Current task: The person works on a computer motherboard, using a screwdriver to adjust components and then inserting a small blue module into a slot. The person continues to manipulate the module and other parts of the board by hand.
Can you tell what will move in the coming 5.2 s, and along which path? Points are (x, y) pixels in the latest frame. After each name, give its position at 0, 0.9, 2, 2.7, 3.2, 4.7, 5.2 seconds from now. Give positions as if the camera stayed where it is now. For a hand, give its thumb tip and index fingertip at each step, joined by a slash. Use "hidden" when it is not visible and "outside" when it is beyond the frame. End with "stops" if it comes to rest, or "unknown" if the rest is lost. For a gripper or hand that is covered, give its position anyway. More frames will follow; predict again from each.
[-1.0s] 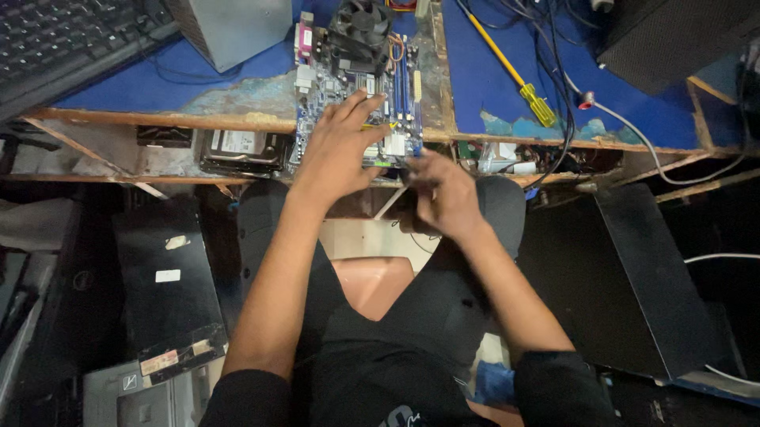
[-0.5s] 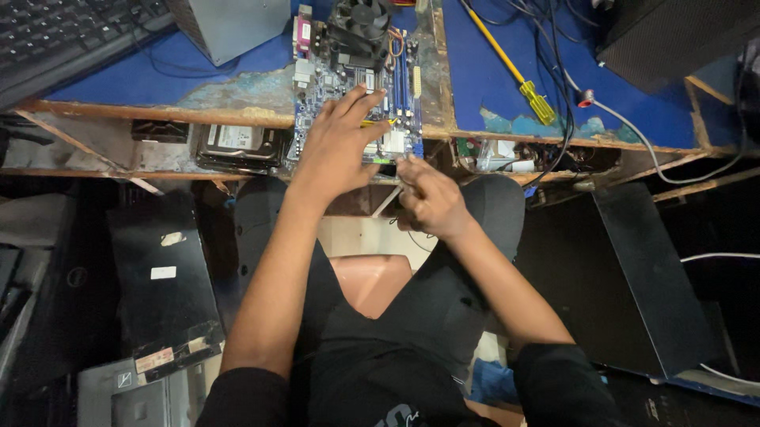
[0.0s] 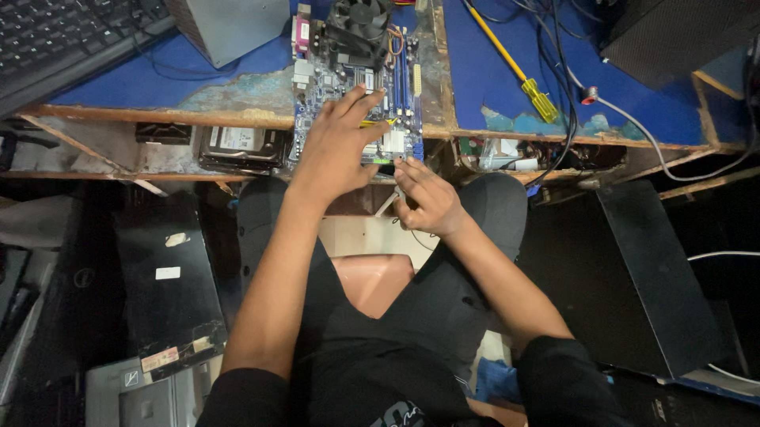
metal tweezers: (401, 165) (403, 162) (414, 162) (435, 143) (426, 152) (423, 147) (433, 147)
right hand: (398, 191)/(402, 195) (418, 191)/(410, 175) (429, 175)/(434, 169) (468, 164)/(445, 138) (454, 165)/(435, 144) (442, 151)/(442, 156) (446, 155)/(439, 145)

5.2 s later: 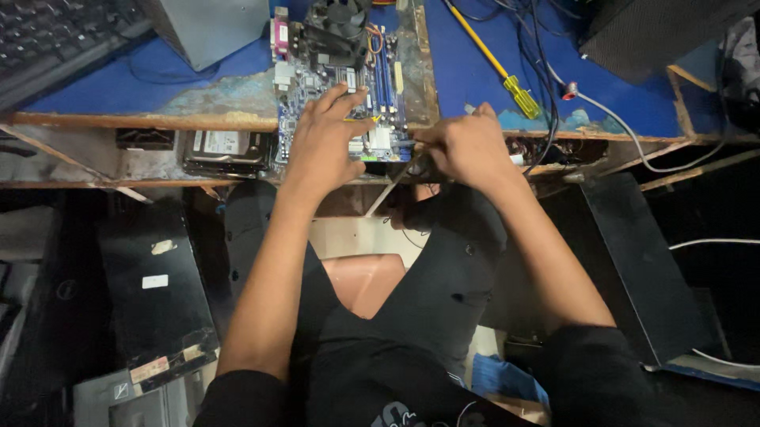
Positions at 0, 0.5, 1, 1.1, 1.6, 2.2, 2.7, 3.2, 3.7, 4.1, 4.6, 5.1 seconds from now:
small silver square heatsink: (380, 139) (380, 139) (380, 139) (380, 139) (380, 139) (380, 139) (380, 139) (376, 132) (377, 114) (375, 100) (371, 99) (388, 83)
metal tweezers: (416, 141) (409, 140) (402, 140) (405, 140) (408, 130) (423, 128) (474, 55) (603, 82) stops
left hand: (356, 168)/(371, 129) (359, 168)/(370, 127) (358, 168)/(370, 128) (356, 167)/(370, 127) (356, 167)/(372, 128) (363, 168)/(375, 124) (376, 144)/(371, 132) (374, 139)/(370, 134) (377, 111)/(371, 107) (365, 93)/(368, 97) (363, 88)/(367, 93) (381, 94)/(376, 87)
right hand: (429, 149)/(421, 139) (418, 129)/(427, 138) (429, 136)/(427, 148) (434, 138)/(430, 148) (422, 148)/(421, 143) (423, 149)/(420, 142) (440, 68)/(436, 55) (401, 132)/(397, 120) (402, 102)/(397, 95) (402, 95)/(392, 89) (400, 99)/(391, 96) (415, 80)/(409, 77)

